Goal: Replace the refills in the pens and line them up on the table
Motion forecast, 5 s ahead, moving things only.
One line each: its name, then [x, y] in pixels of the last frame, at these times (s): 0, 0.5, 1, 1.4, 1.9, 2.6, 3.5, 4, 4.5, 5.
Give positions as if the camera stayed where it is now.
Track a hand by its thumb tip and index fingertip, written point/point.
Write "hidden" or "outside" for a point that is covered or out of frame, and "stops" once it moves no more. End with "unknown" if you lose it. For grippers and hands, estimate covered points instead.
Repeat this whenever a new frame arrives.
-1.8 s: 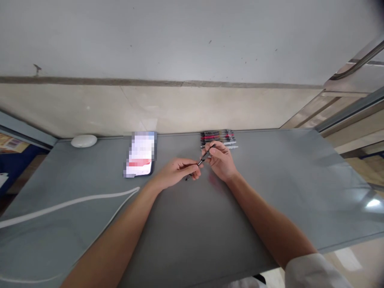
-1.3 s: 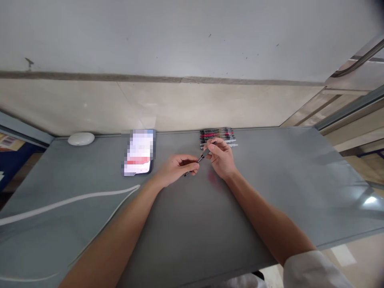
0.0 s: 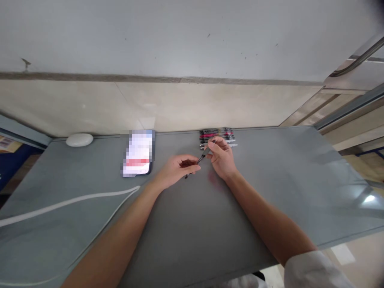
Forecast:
clear pen barrel with black end: [191, 170] [192, 170] [190, 172] [189, 171] [190, 170] [190, 172] [187, 171] [185, 170] [184, 163] [183, 162]
dark pen grip section: [206, 151] [206, 152] [205, 152] [205, 152] [206, 151] [205, 152] [201, 148] [204, 135] [200, 135] [197, 146]
black ink refill: hidden hidden hidden hidden hidden hidden hidden [192, 155] [184, 148] [183, 147]
left hand: [200, 167]/[200, 164] [199, 165]/[200, 163] [198, 166]/[199, 172] [200, 167]/[198, 164] [198, 165]/[199, 162] [199, 164]/[200, 162] [194, 161]/[200, 159] [191, 158]/[196, 158] [185, 152]/[189, 149] [184, 151]/[188, 148]
right hand: [209, 144]/[214, 144] [211, 145]/[213, 142] [209, 147]/[210, 144] [208, 146]/[212, 145] [210, 146]/[213, 143] [209, 146]/[211, 143] [206, 140]/[206, 136] [211, 124]/[212, 125] [195, 137]/[190, 135] [193, 145]/[191, 144]

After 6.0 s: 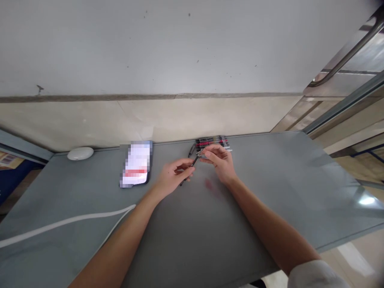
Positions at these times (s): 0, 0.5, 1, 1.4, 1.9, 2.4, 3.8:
clear pen barrel with black end: [187, 175] [188, 178] [189, 176] [190, 174] [183, 165] stops
black ink refill: [194, 162] [197, 164] [200, 161] [214, 153] [207, 167] [204, 163] [205, 163]
left hand: [194, 169]/[194, 164] [198, 170]/[198, 167] [197, 170]/[199, 172] [193, 167]/[196, 165] [183, 159]/[183, 154] stops
right hand: [206, 154]/[207, 151] [202, 159]/[205, 154] [207, 156]/[208, 151] [221, 144]/[220, 139] [211, 156]/[208, 153] [209, 154]/[207, 153] [209, 154]/[206, 150]

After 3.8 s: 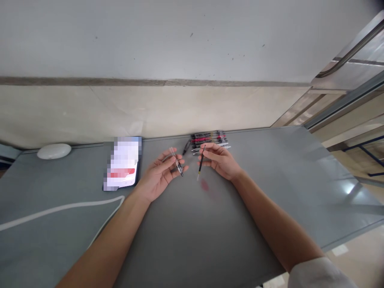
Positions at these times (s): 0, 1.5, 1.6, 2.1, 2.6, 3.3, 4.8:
clear pen barrel with black end: [178, 163] [180, 165] [180, 164] [177, 163] [177, 162] [177, 163] [171, 157]
left hand: [176, 160]/[176, 151] [180, 162]/[181, 156] [180, 162]/[181, 156] [177, 161]/[175, 153] [176, 160]/[175, 152] [175, 159]/[174, 151] [172, 155]/[168, 148]

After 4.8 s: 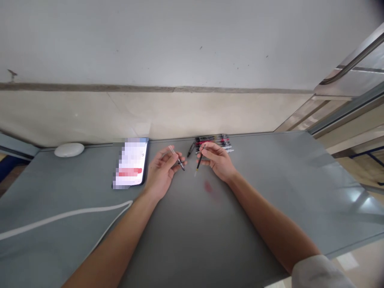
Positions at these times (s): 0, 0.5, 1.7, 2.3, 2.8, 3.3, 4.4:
clear pen barrel with black end: [178, 158] [185, 166] [183, 170] [183, 164] [173, 159] [172, 158] [180, 164]
dark pen grip section: [191, 150] [191, 150] [191, 150] [191, 150] [187, 153] [185, 151] [205, 161]
black ink refill: [199, 161] [200, 161] [198, 159] [187, 156] [172, 144] [169, 142] [180, 148]
left hand: [178, 156]/[174, 150] [188, 162]/[188, 154] [194, 169]/[196, 161] [187, 163]/[188, 157] [175, 155]/[177, 150] [174, 153]/[174, 148] [183, 161]/[180, 148]
right hand: [204, 152]/[204, 148] [206, 150]/[207, 147] [205, 152]/[208, 151] [201, 152]/[200, 146] [193, 152]/[183, 154] [191, 148]/[185, 153] [207, 159]/[208, 153]

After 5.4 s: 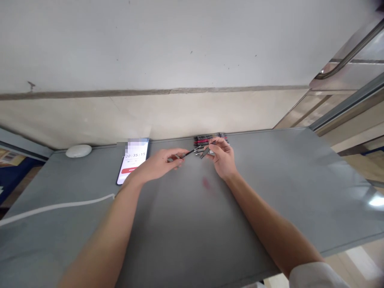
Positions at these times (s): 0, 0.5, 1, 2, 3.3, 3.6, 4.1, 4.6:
clear pen barrel with black end: [176, 158] [175, 161] [176, 162] [184, 163] [188, 171] [186, 168] [187, 173] [187, 165]
left hand: [184, 164]/[188, 153] [182, 164]/[189, 157] [183, 163]/[190, 159] [191, 165]/[192, 170] [199, 167]/[196, 174] [196, 164]/[196, 172] [198, 167]/[196, 180] [196, 165]/[198, 165]
right hand: [210, 146]/[213, 144] [217, 143]/[222, 142] [216, 143]/[221, 142] [204, 149]/[208, 147] [207, 151]/[213, 149] [208, 149]/[213, 147] [210, 152]/[213, 151] [207, 149]/[212, 147]

